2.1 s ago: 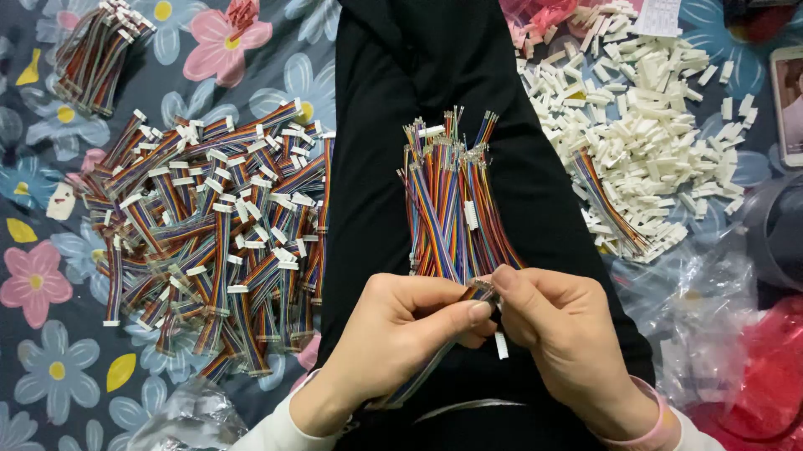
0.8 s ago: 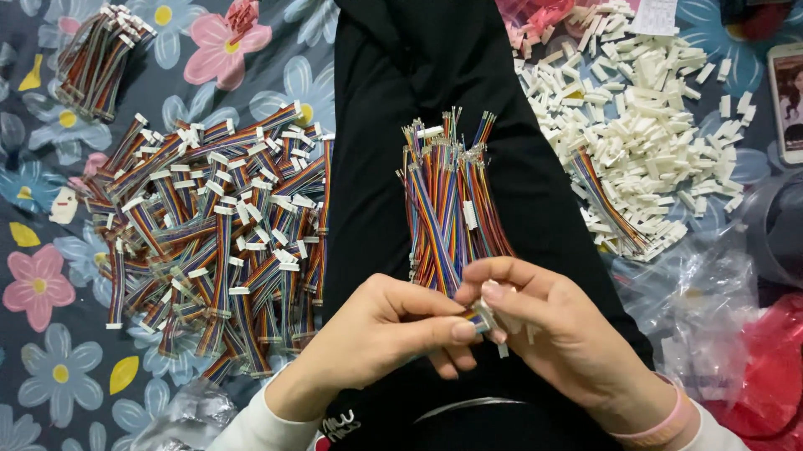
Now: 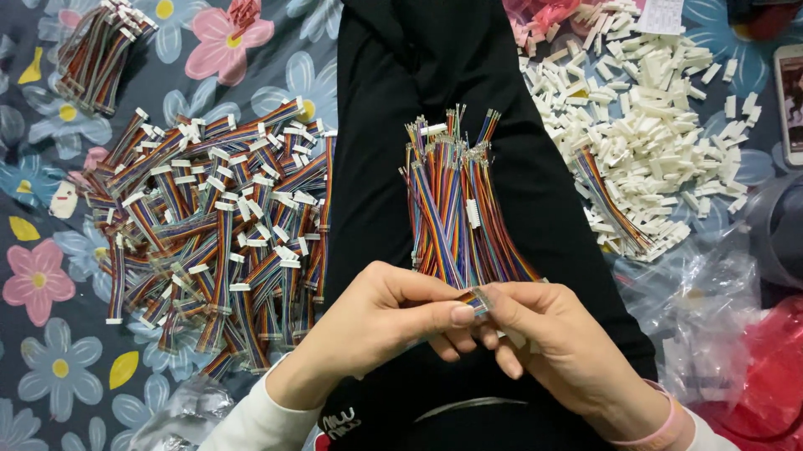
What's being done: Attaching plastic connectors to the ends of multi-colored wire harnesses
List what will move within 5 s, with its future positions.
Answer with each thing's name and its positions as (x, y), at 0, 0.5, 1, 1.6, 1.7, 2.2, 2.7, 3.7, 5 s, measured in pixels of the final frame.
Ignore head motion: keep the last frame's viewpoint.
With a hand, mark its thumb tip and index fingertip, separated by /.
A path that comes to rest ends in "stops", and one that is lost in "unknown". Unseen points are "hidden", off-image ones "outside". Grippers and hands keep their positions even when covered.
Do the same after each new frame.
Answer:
rainbow ribbon wire harness: (414, 332) (396, 346) (393, 345) (393, 344) (393, 344) (392, 347) (390, 351) stops
white plastic connector: (483, 314) (483, 316) (479, 314) (479, 319) (478, 319) (476, 323) (474, 329) (471, 320) (465, 320)
handful of white plastic connectors: (517, 338) (537, 341) (534, 342) (537, 345) (537, 345) (535, 348) (536, 349) (532, 349) (525, 325)
left hand: (470, 316)/(485, 322) (462, 337)/(458, 350) (459, 335)/(453, 348) (455, 337)/(451, 352) (455, 336)/(449, 350) (453, 340)/(447, 355) (456, 344)/(455, 357) (453, 340)/(445, 354) (460, 339)/(445, 352)
right hand: (482, 293)/(469, 327) (487, 314)/(463, 314) (485, 314)/(462, 309) (484, 319)/(465, 325) (485, 319)/(464, 318) (481, 325)/(460, 320) (479, 327)/(462, 318) (477, 324)/(455, 311) (471, 322)/(461, 315)

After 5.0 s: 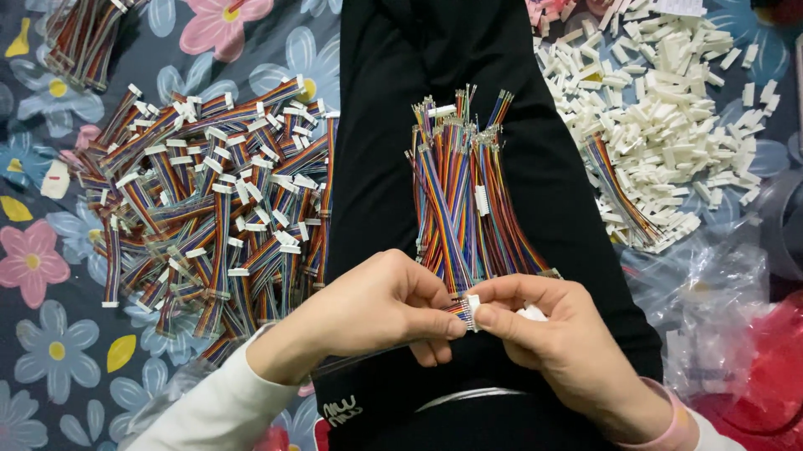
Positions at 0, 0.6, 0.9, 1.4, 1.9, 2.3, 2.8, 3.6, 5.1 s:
rainbow ribbon wire harness: (391, 342) (388, 338) (389, 333) (399, 330) (317, 292) (290, 268) hidden hidden hidden
rainbow ribbon wire harness: hidden hidden hidden hidden (512, 221) (526, 222) (461, 218) (442, 238) (433, 359)
white plastic connector: (473, 311) (471, 319) (471, 316) (476, 301) (361, 238) (308, 210) hidden hidden hidden
handful of white plastic connectors: (532, 316) (529, 327) (529, 320) (534, 315) (590, 299) (638, 286) (595, 306) (531, 335) hidden
left hand: (466, 329)/(450, 342) (460, 331)/(432, 356) (465, 329)/(450, 350) (462, 312)/(441, 324) (352, 257)/(363, 254) (480, 300)/(477, 307) (493, 288)/(469, 306) (471, 250)/(486, 244) (500, 310)/(509, 323)
right hand: (476, 312)/(466, 304) (470, 324)/(465, 310) (474, 318)/(463, 303) (482, 302)/(473, 291) (575, 239)/(555, 244) (575, 264)/(576, 283) (517, 290)/(498, 360) (477, 328)/(457, 335) (507, 261)/(544, 313)

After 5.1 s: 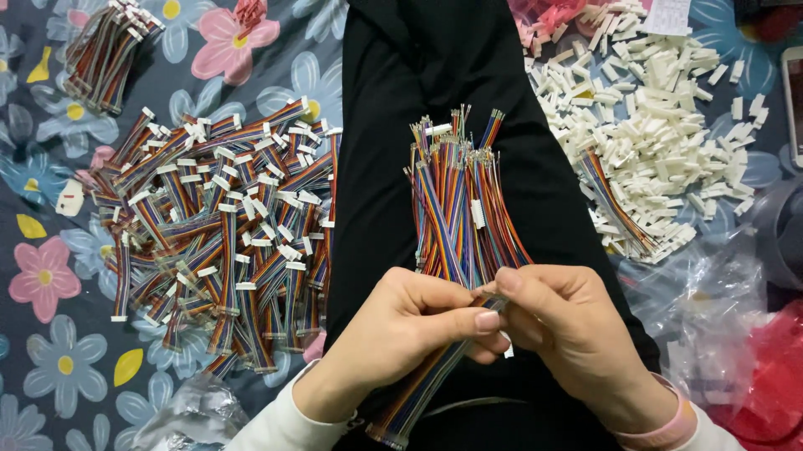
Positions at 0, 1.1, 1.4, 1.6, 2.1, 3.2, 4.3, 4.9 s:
rainbow ribbon wire harness: (433, 370) (416, 343) (414, 363) (408, 365) (407, 371) (410, 387) (407, 356) (403, 349)
white plastic connector: hidden hidden (497, 302) (495, 291) (501, 314) (472, 334) (499, 336) (492, 328)
handful of white plastic connectors: hidden (519, 315) (526, 330) (533, 324) (530, 349) (520, 335) (552, 356) (551, 357)
left hand: (497, 321)/(506, 334) (461, 305)/(482, 309) (471, 342)/(486, 349) (468, 345)/(475, 360) (467, 357)/(474, 372) (472, 372)/(481, 380) (472, 356)/(462, 371) (472, 343)/(454, 359)
right hand: (504, 273)/(541, 324) (508, 297)/(473, 255) (510, 300)/(466, 275) (496, 301)/(467, 273) (506, 312)/(455, 286) (476, 338)/(468, 325) (504, 336)/(482, 329) (498, 332)/(472, 322)

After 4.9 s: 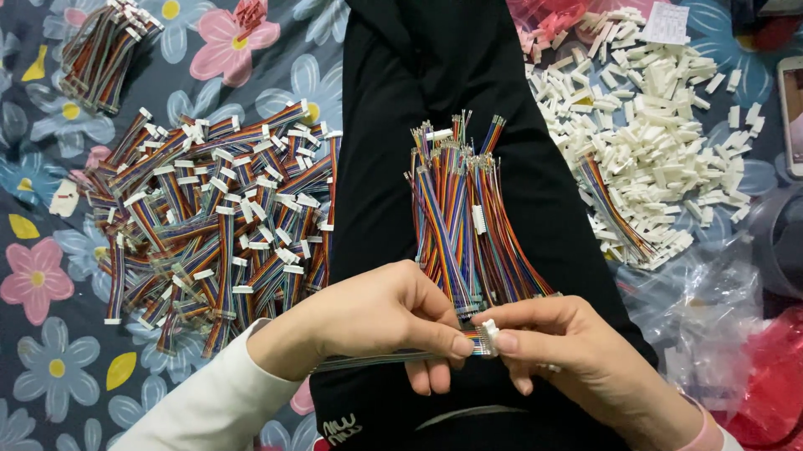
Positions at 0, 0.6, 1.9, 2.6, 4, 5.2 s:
rainbow ribbon wire harness: (401, 357) (399, 357) (397, 346) (383, 344) hidden hidden
rainbow ribbon wire harness: hidden hidden hidden hidden (498, 279) (439, 293)
white plastic connector: (491, 336) (486, 338) (485, 324) (463, 320) hidden hidden
handful of white plastic connectors: (550, 366) hidden (532, 334) hidden hidden (533, 368)
left hand: (471, 352)/(453, 368) (469, 352)/(447, 366) (466, 341)/(445, 363) (461, 326)/(448, 337) (491, 325)/(532, 310) (420, 231)/(446, 218)
right hand: (497, 340)/(470, 329) (490, 339)/(474, 336) (482, 328)/(476, 319) (477, 322)/(467, 315) (502, 358)/(518, 383) (480, 366)/(470, 381)

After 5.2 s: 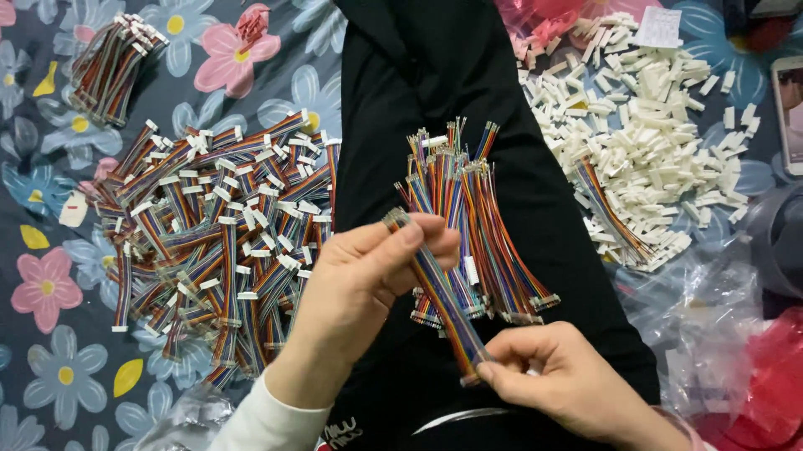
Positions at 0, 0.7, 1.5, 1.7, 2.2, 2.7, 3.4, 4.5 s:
rainbow ribbon wire harness: (437, 297) (468, 371) (458, 375) (456, 375) (459, 376) (459, 375) (435, 332) (425, 359)
handful of white plastic connectors: (532, 371) hidden hidden hidden hidden hidden (547, 313) hidden
left hand: (416, 235)/(443, 222) (500, 319)/(504, 346) (504, 321)/(498, 348) (503, 323)/(497, 350) (506, 326)/(469, 357) (502, 318)/(499, 352) (487, 287)/(501, 297) (478, 338)/(493, 345)
right hand: (479, 369)/(469, 384) (502, 295)/(477, 285) (492, 298)/(482, 292) (511, 276)/(478, 282) (496, 281)/(483, 305) (485, 299)/(473, 295) (524, 253)/(484, 297) (499, 313)/(480, 291)

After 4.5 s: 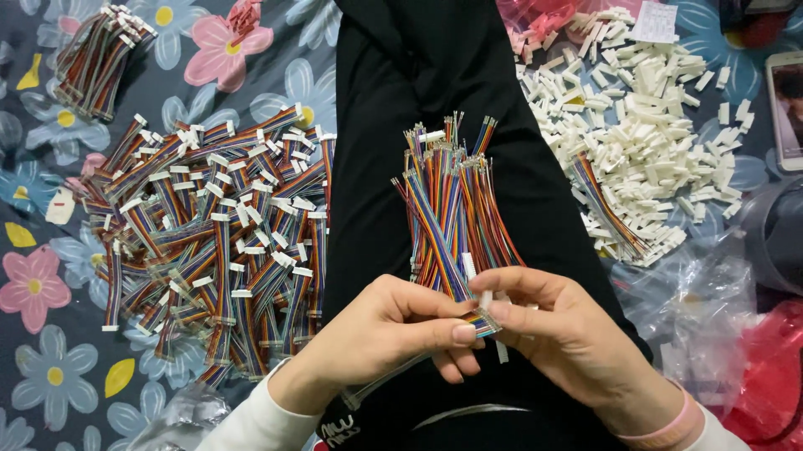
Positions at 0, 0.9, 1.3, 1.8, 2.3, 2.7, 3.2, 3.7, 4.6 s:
rainbow ribbon wire harness: (418, 357) (400, 380) (390, 372) (377, 342) (402, 355) stops
white plastic connector: (486, 301) (409, 220) (410, 242) (413, 279) (489, 315) (487, 325) stops
left hand: (471, 335)/(486, 342) (461, 373)/(465, 383) (446, 366)/(454, 375) (434, 332)/(438, 347) (465, 349)/(466, 362) (464, 346)/(455, 362) (464, 350)/(452, 367) (462, 344)/(450, 361) (463, 344)/(452, 360)
right hand: (491, 309)/(473, 288) (484, 265)/(478, 269) (420, 220)/(421, 225) (417, 280)/(418, 291) (490, 315)/(473, 307) (490, 328)/(472, 328) (487, 332)/(470, 326) (484, 327)/(467, 318) (483, 325)/(469, 319)

